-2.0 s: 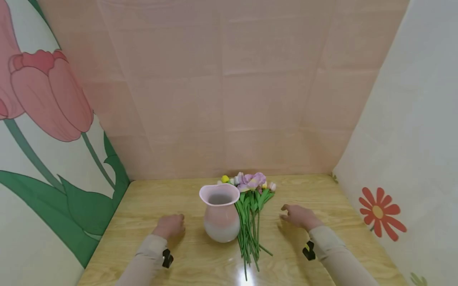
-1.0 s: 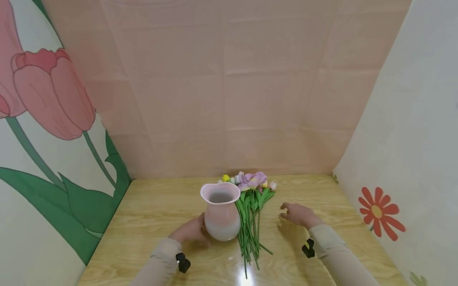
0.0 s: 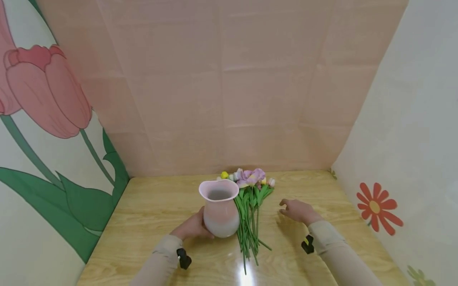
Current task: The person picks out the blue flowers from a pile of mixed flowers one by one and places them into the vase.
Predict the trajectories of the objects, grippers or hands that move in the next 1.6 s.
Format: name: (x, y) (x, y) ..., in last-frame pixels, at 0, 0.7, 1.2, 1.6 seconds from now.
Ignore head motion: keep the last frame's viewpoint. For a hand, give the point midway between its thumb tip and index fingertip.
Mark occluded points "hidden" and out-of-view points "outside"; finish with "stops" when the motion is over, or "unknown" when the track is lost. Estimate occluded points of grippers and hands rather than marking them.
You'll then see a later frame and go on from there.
right hand: (291, 209) (285, 207) (271, 203) (266, 202)

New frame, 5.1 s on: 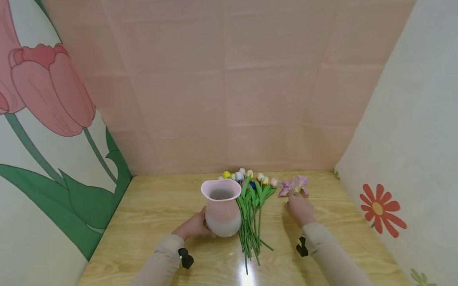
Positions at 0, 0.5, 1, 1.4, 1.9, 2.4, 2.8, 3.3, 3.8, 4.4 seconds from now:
light blue tulip: (245, 196) (245, 196) (245, 196) (245, 197) (246, 198) (252, 183) (268, 165) (284, 170) (293, 186) (290, 194)
right hand: (300, 201) (271, 206) (259, 213) (260, 213) (261, 206) (267, 192) (283, 177) (298, 181) (306, 193) (303, 203)

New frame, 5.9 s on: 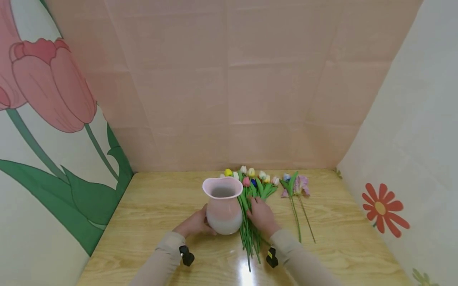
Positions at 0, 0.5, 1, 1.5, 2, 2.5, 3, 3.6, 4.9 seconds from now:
pink tulip: (247, 205) (247, 205) (247, 205) (248, 206) (248, 205) (249, 204) (252, 196) (277, 180) (298, 200)
right hand: (260, 202) (257, 205) (258, 206) (261, 206) (259, 202) (260, 200) (263, 193) (287, 179) (312, 202)

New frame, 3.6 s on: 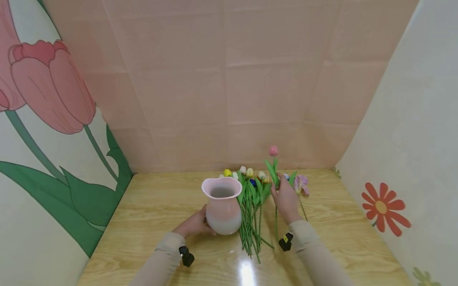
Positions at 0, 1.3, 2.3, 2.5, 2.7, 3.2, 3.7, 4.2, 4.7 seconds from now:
pink tulip: (276, 180) (298, 199) stops
white tulip: (261, 196) (261, 196) (261, 196) (261, 196) (261, 196) (261, 196) (261, 196) (263, 194) (266, 182)
right hand: (286, 178) (312, 202) (297, 186) (283, 190) (273, 196) (272, 209) (274, 212) (277, 205) (280, 191)

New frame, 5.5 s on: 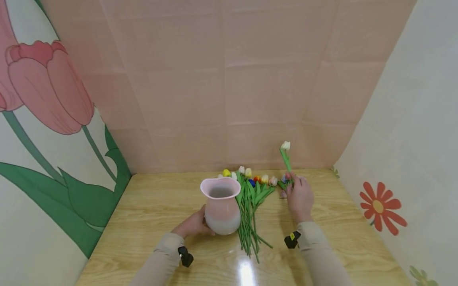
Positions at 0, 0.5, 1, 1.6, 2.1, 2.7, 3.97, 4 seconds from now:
white tulip: (289, 169) (301, 184) (304, 191) stops
right hand: (303, 180) (313, 189) (315, 199) (317, 203) (300, 194) (263, 203) (262, 215) (262, 215)

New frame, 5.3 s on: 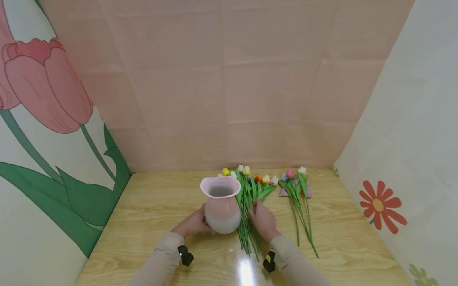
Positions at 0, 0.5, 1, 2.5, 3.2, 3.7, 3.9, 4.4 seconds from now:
white tulip: (248, 191) (250, 190) (253, 179) (301, 185) (303, 192) stops
right hand: (264, 207) (265, 204) (268, 199) (311, 193) (315, 202) (311, 195) (304, 192) (275, 191)

